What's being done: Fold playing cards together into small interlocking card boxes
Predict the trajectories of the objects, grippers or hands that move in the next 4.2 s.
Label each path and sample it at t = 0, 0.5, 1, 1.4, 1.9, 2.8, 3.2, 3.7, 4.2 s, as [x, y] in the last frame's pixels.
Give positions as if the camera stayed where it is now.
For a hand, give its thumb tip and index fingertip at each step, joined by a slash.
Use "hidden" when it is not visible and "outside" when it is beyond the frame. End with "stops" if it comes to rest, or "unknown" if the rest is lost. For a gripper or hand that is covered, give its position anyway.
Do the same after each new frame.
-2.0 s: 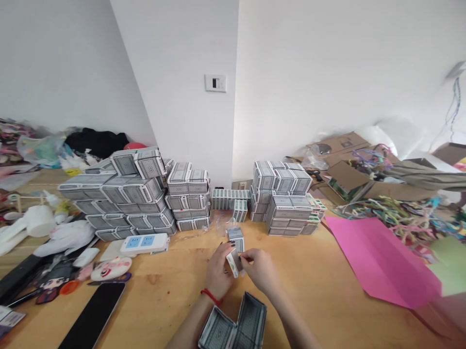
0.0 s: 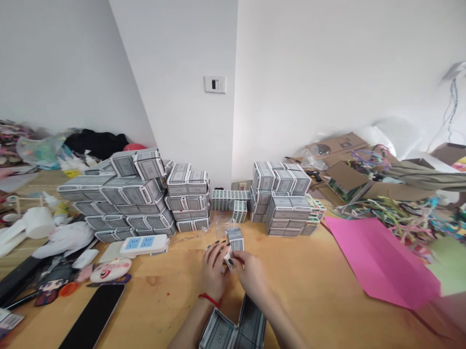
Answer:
small playing card pack: [229, 260] [226, 257] [205, 241] [206, 242] [219, 239] [224, 247] [224, 251] [225, 253] [222, 255]
grey-backed playing card: [234, 257] [235, 251] [257, 237] [256, 242] [248, 247] stops
left hand: [227, 261]/[228, 248] [225, 261]/[222, 245] [213, 249]/[201, 233] [207, 255]/[195, 239] [220, 249]/[213, 233] [221, 257]/[218, 242] [220, 259]/[219, 247] [221, 261]/[220, 249] [219, 259]/[216, 245]
right hand: [235, 260]/[228, 262] [242, 251]/[241, 256] [262, 243]/[266, 242] [263, 247]/[262, 249] [260, 247]/[259, 244] [231, 257]/[226, 248] [230, 260]/[225, 255] [228, 264]/[224, 253] [241, 250]/[236, 251]

